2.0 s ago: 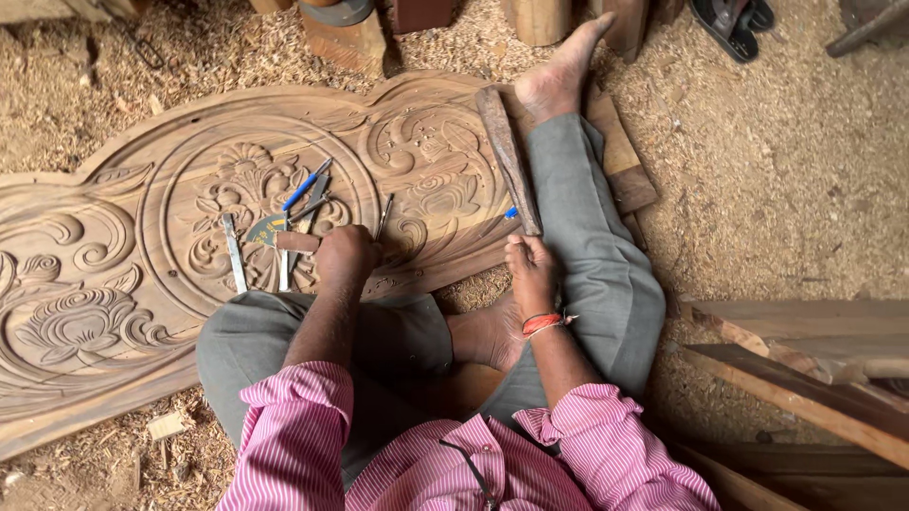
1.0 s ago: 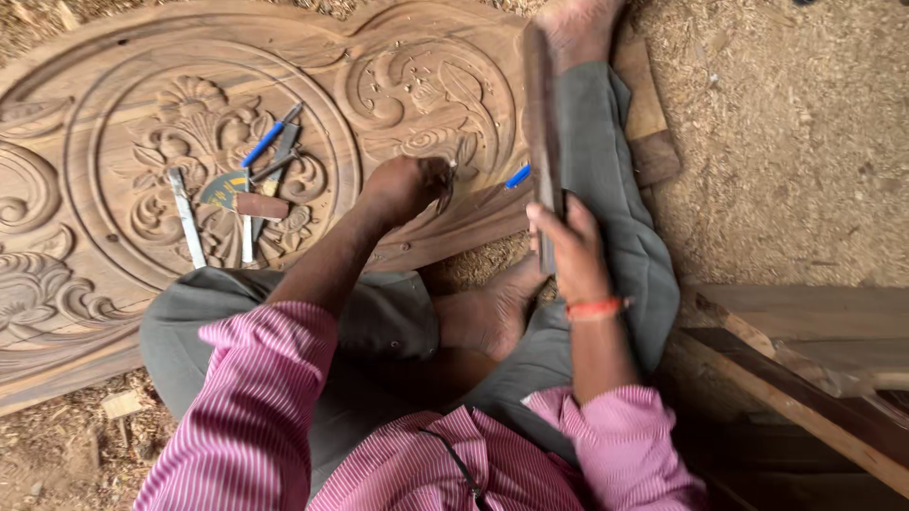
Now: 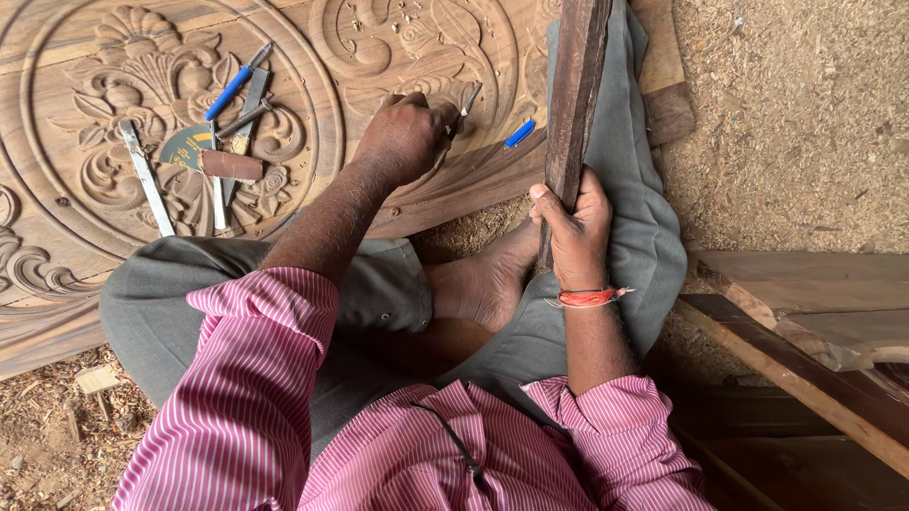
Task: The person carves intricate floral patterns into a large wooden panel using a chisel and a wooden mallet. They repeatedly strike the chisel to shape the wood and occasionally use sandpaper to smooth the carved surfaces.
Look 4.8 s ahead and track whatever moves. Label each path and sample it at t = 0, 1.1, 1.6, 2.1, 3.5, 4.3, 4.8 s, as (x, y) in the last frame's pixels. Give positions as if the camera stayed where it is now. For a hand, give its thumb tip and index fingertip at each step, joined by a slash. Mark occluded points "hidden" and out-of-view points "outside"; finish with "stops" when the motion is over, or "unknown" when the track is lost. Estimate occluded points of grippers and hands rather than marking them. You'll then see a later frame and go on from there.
dark wooden stick mallet: (571, 114) (513, 105) (548, 91) (579, 84) (509, 105) (524, 103) (518, 112)
thin metal carving chisel: (459, 118) (459, 119) (463, 121) (459, 122) (456, 131) (459, 134) (462, 136)
left hand: (449, 143)/(444, 126) (447, 139)/(442, 129) (448, 139)/(448, 128) (447, 139)/(446, 131) (431, 138)/(438, 136) (441, 149)/(440, 139) (445, 153)/(449, 141)
right hand: (535, 187)/(548, 178) (528, 168)/(564, 104) (542, 166)/(583, 101) (551, 156)/(597, 94) (531, 173)/(559, 115) (535, 176)/(564, 118) (534, 186)/(562, 126)

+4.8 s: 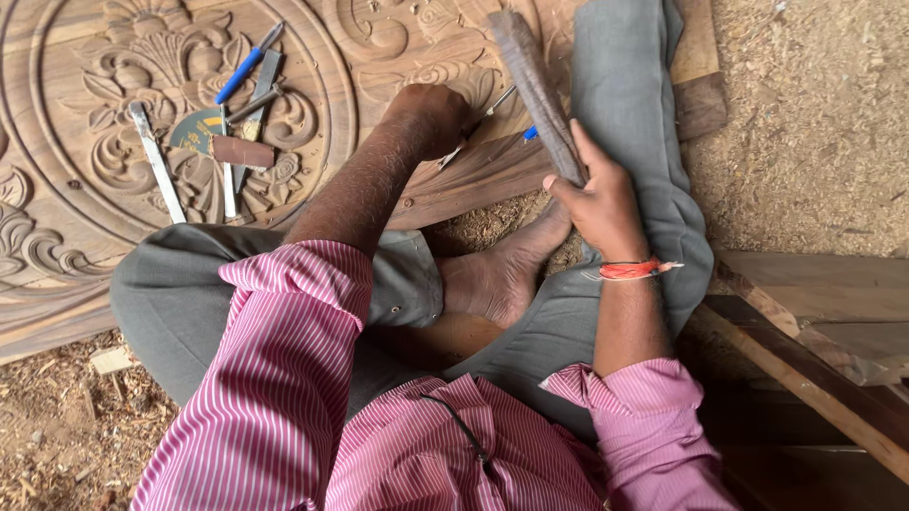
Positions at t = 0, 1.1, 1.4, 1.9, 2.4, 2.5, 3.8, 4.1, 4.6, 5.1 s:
dark wooden stick mallet: (540, 99) (586, 83) (590, 90) (602, 83) (582, 88) (525, 107) (523, 110) (553, 90) (519, 116) (520, 108)
thin metal carving chisel: (479, 124) (474, 125) (471, 125) (470, 130) (467, 133) (467, 135) (461, 138) stops
left hand: (461, 141)/(464, 129) (456, 144)/(447, 134) (456, 146)/(453, 133) (454, 148)/(440, 138) (453, 154)/(444, 138) (453, 154)/(443, 138) (447, 157)/(441, 140) stops
right hand: (554, 176)/(584, 115) (560, 162)/(594, 101) (569, 153)/(605, 99) (565, 154)/(603, 98) (558, 171)/(589, 111) (544, 180)/(568, 117) (543, 184)/(571, 125) (550, 176)/(582, 119) (533, 187)/(561, 130) (533, 184)/(562, 127)

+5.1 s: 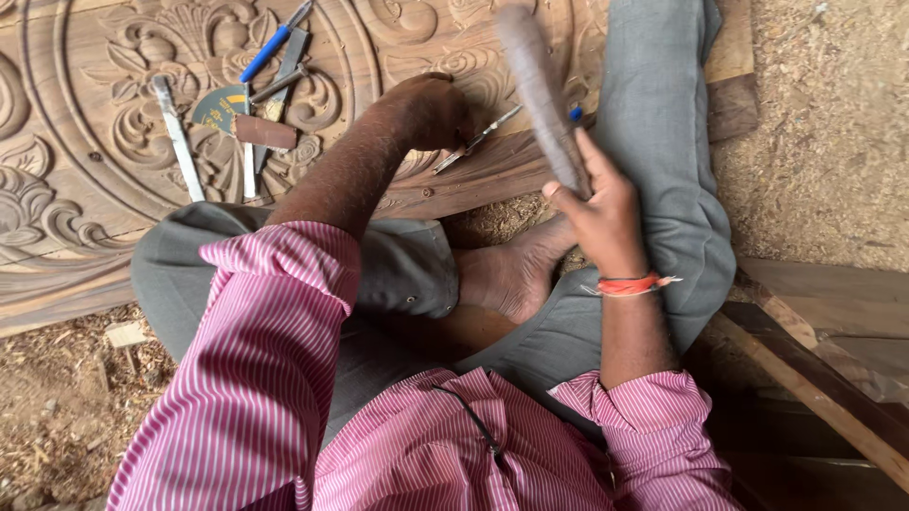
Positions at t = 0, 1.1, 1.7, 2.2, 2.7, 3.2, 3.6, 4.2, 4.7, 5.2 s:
dark wooden stick mallet: (544, 105) (562, 98) (579, 130) (588, 147) (573, 139) (568, 140) (566, 146) (570, 148) (574, 146) (558, 161)
thin metal carving chisel: (479, 138) (472, 145) (424, 162) (350, 148) (359, 157) (371, 169) (408, 169) (423, 172) (429, 168) (407, 188)
left hand: (464, 152)/(465, 139) (458, 160)/(463, 148) (415, 169)/(412, 162) (360, 172)/(347, 161) (360, 181)/(351, 166) (382, 187)/(361, 171) (419, 201)/(400, 188) (416, 207)/(410, 191) (419, 201)/(406, 193) (406, 212)/(388, 203)
right hand: (553, 184)/(586, 127) (548, 188)/(586, 134) (565, 178)/(577, 140) (568, 180)/(575, 156) (552, 186)/(567, 158) (551, 188)/(562, 163) stops

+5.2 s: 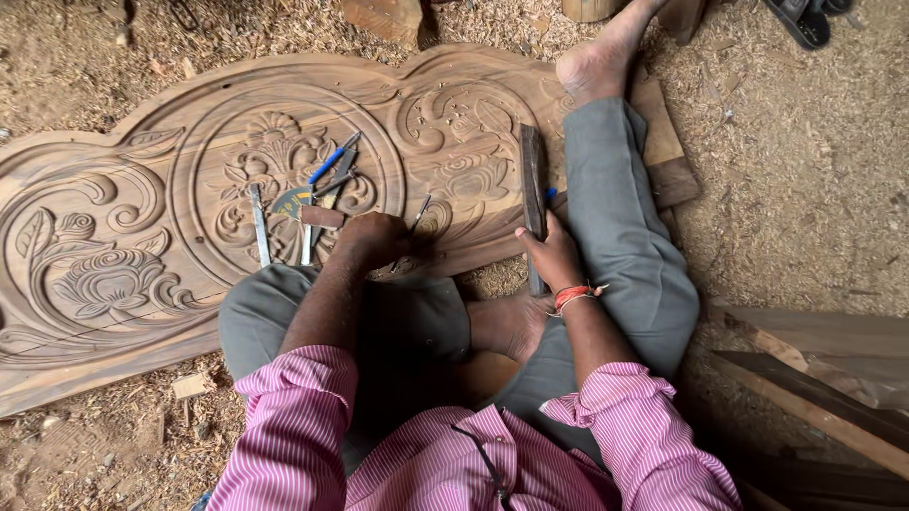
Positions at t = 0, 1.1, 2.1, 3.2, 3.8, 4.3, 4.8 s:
dark wooden stick mallet: (533, 206) (534, 206) (539, 199) (539, 180) (540, 168) (541, 168) (556, 168)
thin metal carving chisel: (412, 227) (415, 223) (423, 222) (452, 167) (495, 142) (508, 150) (505, 149)
left hand: (410, 245)/(397, 240) (408, 247)/(400, 236) (415, 245)/(410, 239) (448, 189)/(445, 176) (482, 157)/(482, 143) (494, 160)/(495, 152) (489, 159)/(489, 151)
right hand: (519, 229)/(533, 211) (517, 229)/(536, 210) (522, 225)/(535, 208) (526, 203)/(528, 206) (524, 199)/(530, 196) (527, 195)/(532, 193) (539, 181)/(545, 178)

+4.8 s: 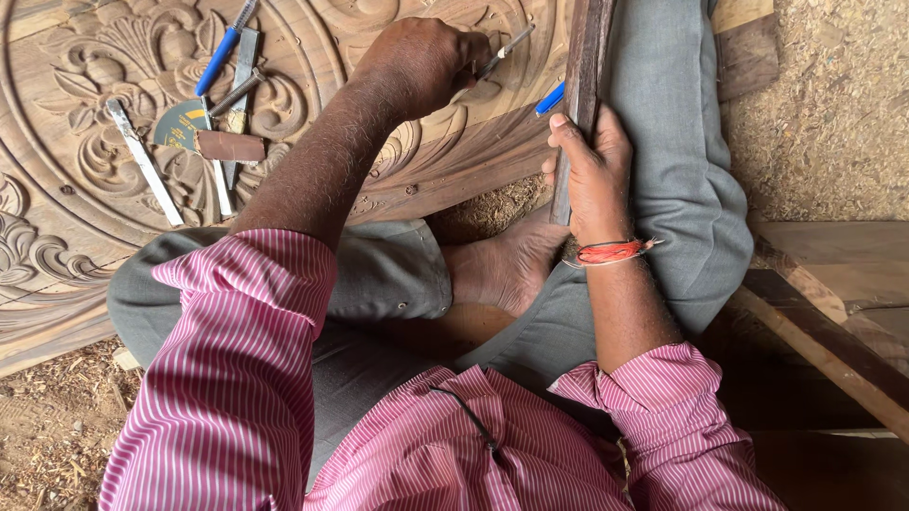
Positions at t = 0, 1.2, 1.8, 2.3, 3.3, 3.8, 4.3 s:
dark wooden stick mallet: (579, 92) (545, 96) (547, 100) (560, 94) (615, 82) (586, 74) (580, 81)
thin metal carving chisel: (497, 57) (326, 130) (436, 68) (460, 72) (466, 76) (467, 78) hidden
left hand: (474, 75)/(472, 61) (349, 123)/(327, 112) (441, 82)/(430, 46) (463, 66)/(461, 56) (467, 66)/(461, 64) (461, 65)/(465, 56) unknown
right hand: (555, 116)/(562, 108) (521, 133)/(529, 132) (520, 133)/(533, 125) (532, 119)/(547, 90) (580, 101)/(604, 51) (575, 96)/(588, 47) (576, 108)/(587, 53)

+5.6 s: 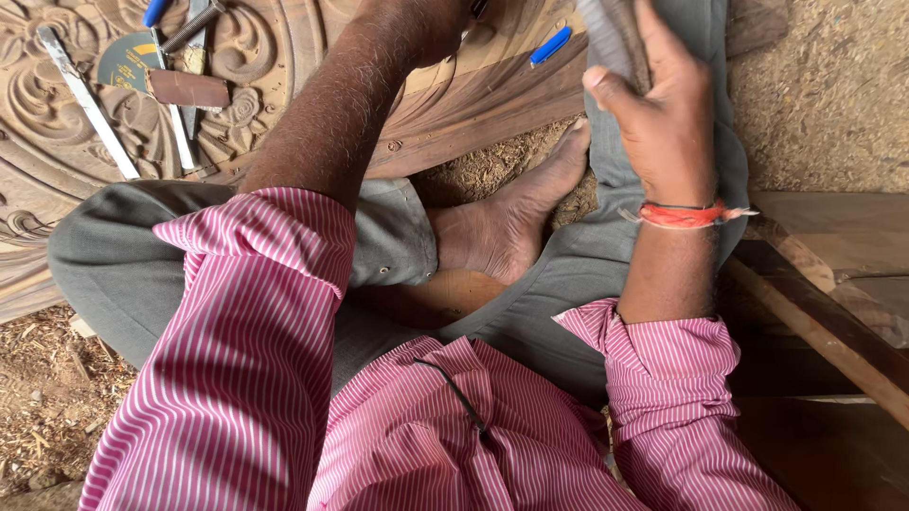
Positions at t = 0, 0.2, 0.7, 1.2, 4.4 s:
dark wooden stick mallet: (614, 31) (649, 32) (586, 45) (591, 58) hidden
thin metal carving chisel: (472, 17) (472, 29) (486, 17) (496, 23) (418, 25)
left hand: (464, 31)/(468, 11) (464, 28)/(474, 9) (465, 32)/(481, 7) (473, 28)/(475, 24) (432, 25)/(417, 49)
right hand: (591, 74)/outside (602, 62)/outside (582, 98)/(640, 24) (565, 118)/(623, 51) unknown

